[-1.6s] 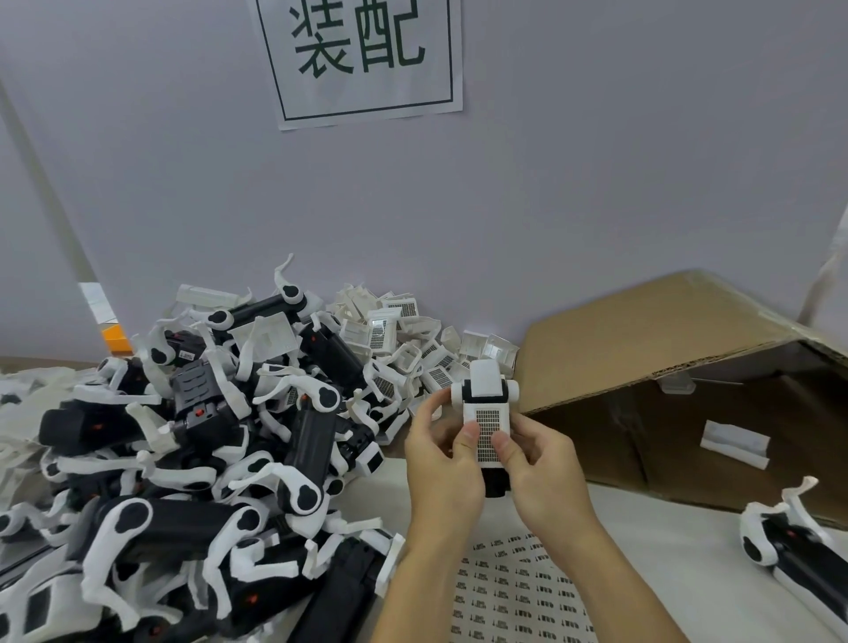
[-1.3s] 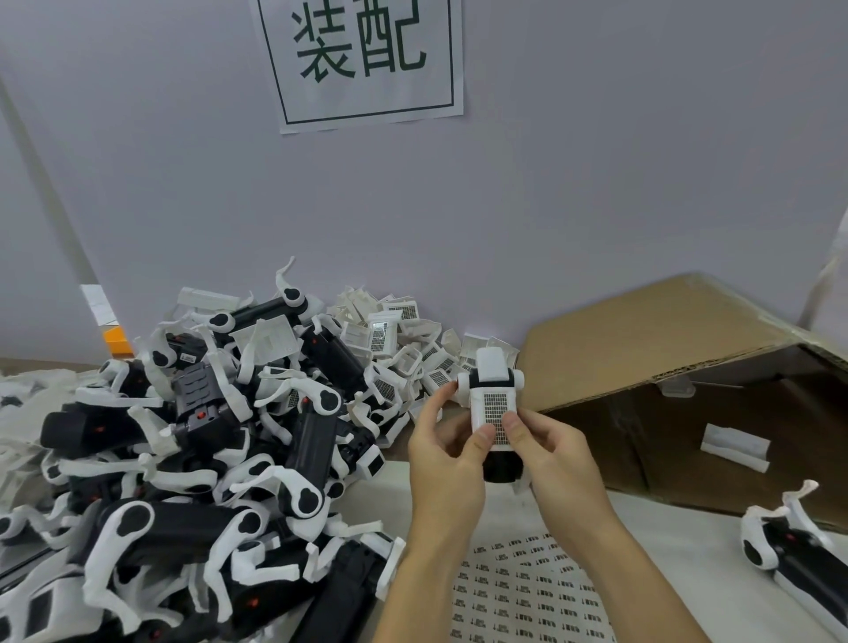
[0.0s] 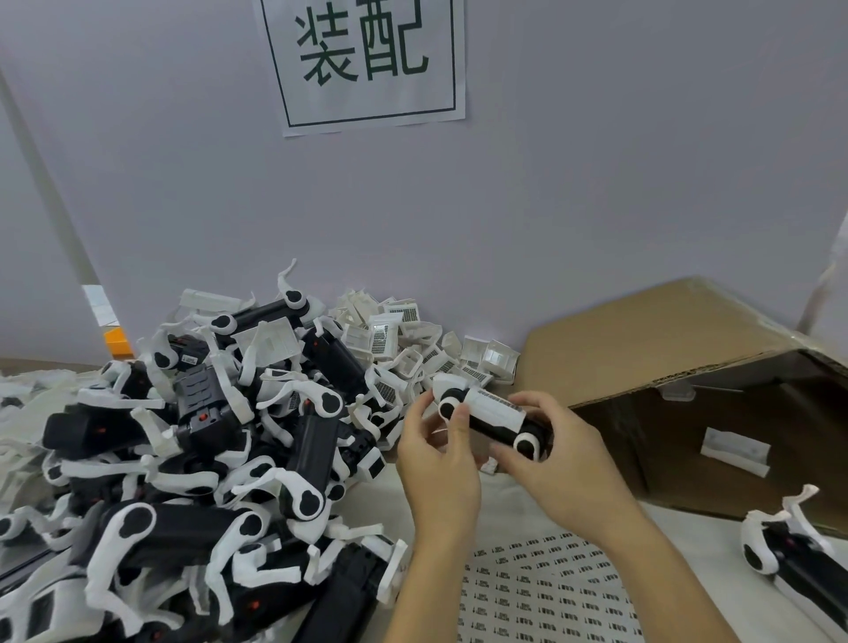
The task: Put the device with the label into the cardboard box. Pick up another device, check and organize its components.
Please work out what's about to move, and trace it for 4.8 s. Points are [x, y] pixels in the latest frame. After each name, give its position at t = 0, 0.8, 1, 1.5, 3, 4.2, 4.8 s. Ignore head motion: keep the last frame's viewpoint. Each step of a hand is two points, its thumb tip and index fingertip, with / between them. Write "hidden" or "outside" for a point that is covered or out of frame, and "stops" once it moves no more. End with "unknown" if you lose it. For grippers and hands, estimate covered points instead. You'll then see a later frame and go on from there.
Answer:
black and white robot dog toy: [334, 362] [334, 362] [334, 362] [334, 362] [334, 362] [342, 366] [405, 319]
left hand: [463, 399]/[441, 379] [460, 390]/[484, 370] [431, 392]/[454, 379] [430, 382]/[446, 389] [461, 433]/[484, 427] [339, 352]/[349, 347] [398, 305]/[407, 289]
right hand: [485, 447]/[501, 399] [530, 434]/[498, 417] [526, 422]/[514, 402] [492, 428]/[503, 387] [492, 462]/[469, 479] [502, 473]/[477, 477] [502, 472]/[479, 478]

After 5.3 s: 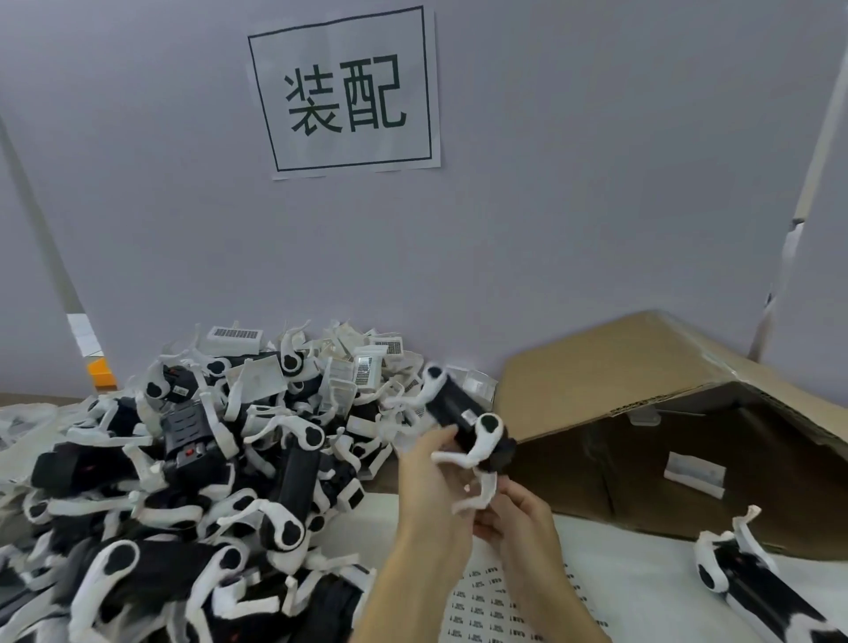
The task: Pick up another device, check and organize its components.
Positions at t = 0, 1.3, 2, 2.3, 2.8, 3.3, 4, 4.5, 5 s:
black and white robot dog toy: [465, 419] [454, 477] [468, 481] [482, 487] [481, 481] [450, 464] [408, 474] [430, 484] [421, 471]
left hand: [461, 427]/[483, 436] [462, 460]/[471, 472] [483, 496]/[491, 459] [482, 491]/[502, 466] [481, 489]/[498, 465] [444, 451]/[457, 456] [406, 453]/[425, 468] [416, 476]/[436, 462] [414, 458]/[413, 444]
right hand: [482, 492]/[460, 494] [432, 523]/[443, 474] [447, 506]/[473, 440] [455, 481]/[483, 454] [452, 483]/[486, 448] [470, 479]/[456, 468] [464, 480]/[443, 471] [510, 474]/[486, 466] [503, 470]/[479, 456]

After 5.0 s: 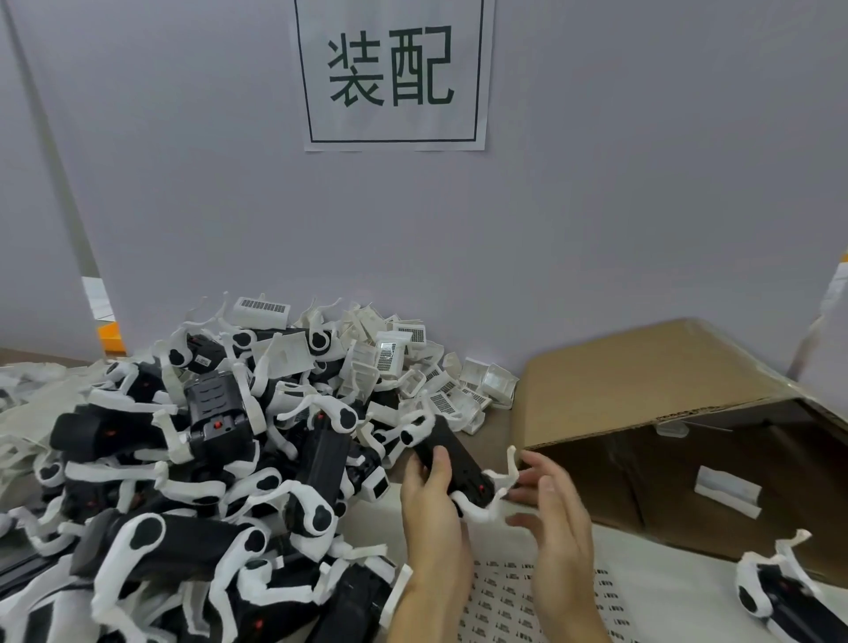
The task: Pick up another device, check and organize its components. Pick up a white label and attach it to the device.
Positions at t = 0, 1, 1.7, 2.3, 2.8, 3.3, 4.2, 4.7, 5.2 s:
black and white robot dog toy: [453, 464] [466, 468] [471, 468] [446, 468] [434, 471] [445, 462] [484, 460] stops
white cover with barcode-like grid: hidden hidden hidden hidden hidden [385, 345] [485, 459] stops
left hand: [442, 450]/[440, 435] [450, 460]/[458, 437] [457, 459]/[468, 435] [465, 453]/[465, 456] [438, 470]/[430, 457] [461, 459]/[437, 454] [484, 436]/[497, 431] [480, 444]/[487, 441] [484, 446]/[488, 446]
right hand: [537, 471]/[511, 454] [486, 502]/[471, 473] [489, 506]/[469, 473] [521, 491]/[498, 449] [381, 392]/[377, 391] [396, 339]/[393, 340] [494, 441]/[493, 418] [490, 448]/[493, 438] [496, 451]/[487, 448]

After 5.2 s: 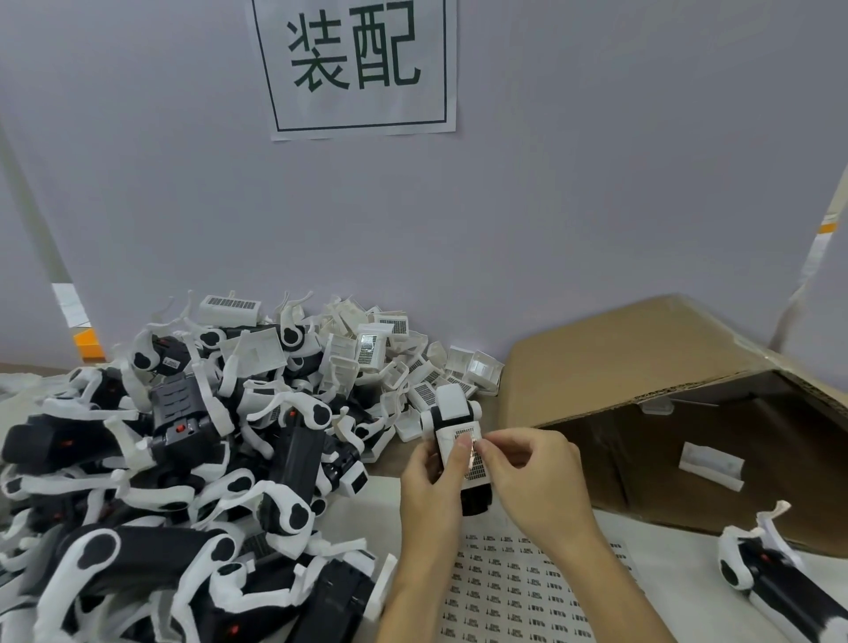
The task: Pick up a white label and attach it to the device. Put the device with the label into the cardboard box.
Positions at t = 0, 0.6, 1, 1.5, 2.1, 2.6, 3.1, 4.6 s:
black and white robot dog toy: [460, 451] [457, 448] [469, 451] [465, 456] [456, 445] [461, 434] [461, 412] [465, 397]
white cover with barcode-like grid: [462, 453] [459, 454] [471, 455] [466, 460] [456, 447] [463, 432] [467, 409] hidden
left hand: [463, 434]/[468, 434] [443, 431]/[466, 430] [458, 435]/[481, 425] [452, 428]/[482, 446] [443, 436]/[471, 437] [468, 440]/[478, 425] [411, 425]/[434, 406] [434, 473]/[451, 456]
right hand: [475, 439]/[465, 437] [468, 442]/[469, 439] [470, 436]/[453, 431] [471, 427]/[448, 444] [459, 442]/[448, 425] [472, 429]/[454, 419] [448, 438]/[448, 428] [480, 414]/[481, 387]

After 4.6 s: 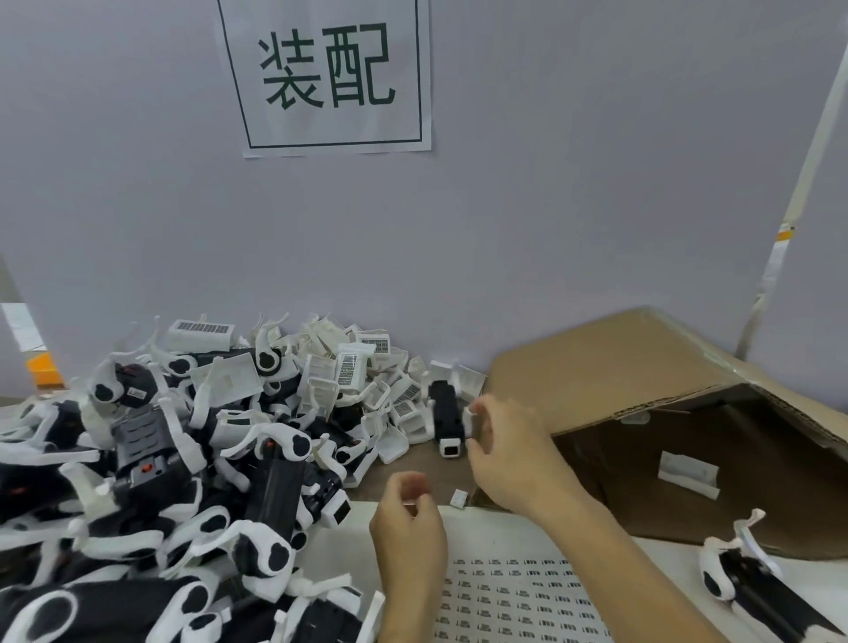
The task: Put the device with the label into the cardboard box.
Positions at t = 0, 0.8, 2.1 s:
black and white robot dog toy: [448, 418] [450, 398] [691, 303]
left hand: [419, 497]/[435, 479] [415, 487]/[424, 467] [418, 473]/[395, 424]
right hand: [464, 435]/[463, 407] [421, 407]/[433, 390] [672, 336]/[666, 320]

